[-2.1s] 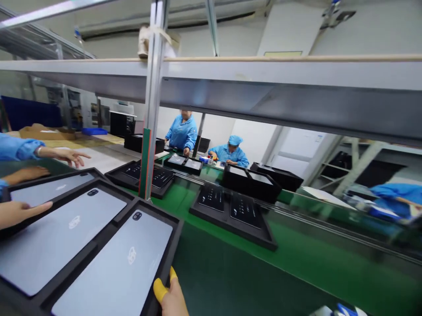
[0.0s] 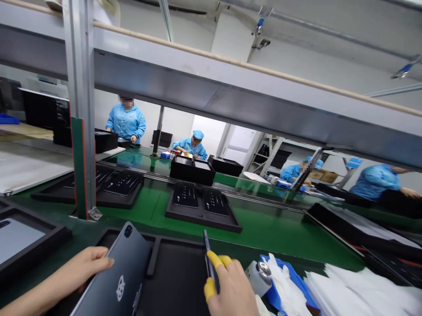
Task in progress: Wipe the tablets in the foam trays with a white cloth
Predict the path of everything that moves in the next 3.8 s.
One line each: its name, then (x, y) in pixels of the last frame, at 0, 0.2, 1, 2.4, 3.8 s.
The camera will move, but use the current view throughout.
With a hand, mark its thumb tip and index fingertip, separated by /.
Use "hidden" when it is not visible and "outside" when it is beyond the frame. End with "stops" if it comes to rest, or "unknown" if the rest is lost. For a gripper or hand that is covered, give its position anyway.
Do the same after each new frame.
blue-grey tablet: (116, 285) (120, 278) (130, 257) hidden (138, 253)
blue-grey tablet: (210, 274) (222, 282) (195, 272) (193, 287) (185, 259)
right hand: (214, 278)/(206, 258) (231, 285)/(230, 276) (197, 250)/(196, 237) (196, 255)/(195, 242) (190, 230)/(193, 218)

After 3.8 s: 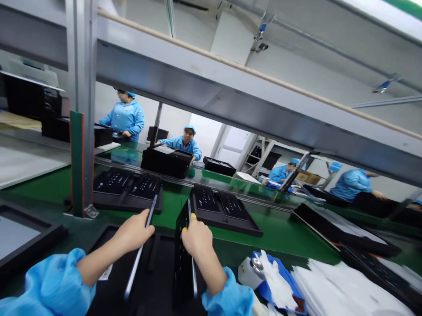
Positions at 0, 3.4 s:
blue-grey tablet: (139, 251) (99, 245)
blue-grey tablet: (185, 256) (219, 260)
left hand: (156, 221)/(152, 216) (78, 239)/(82, 233)
right hand: (191, 229)/(193, 217) (236, 248)/(233, 247)

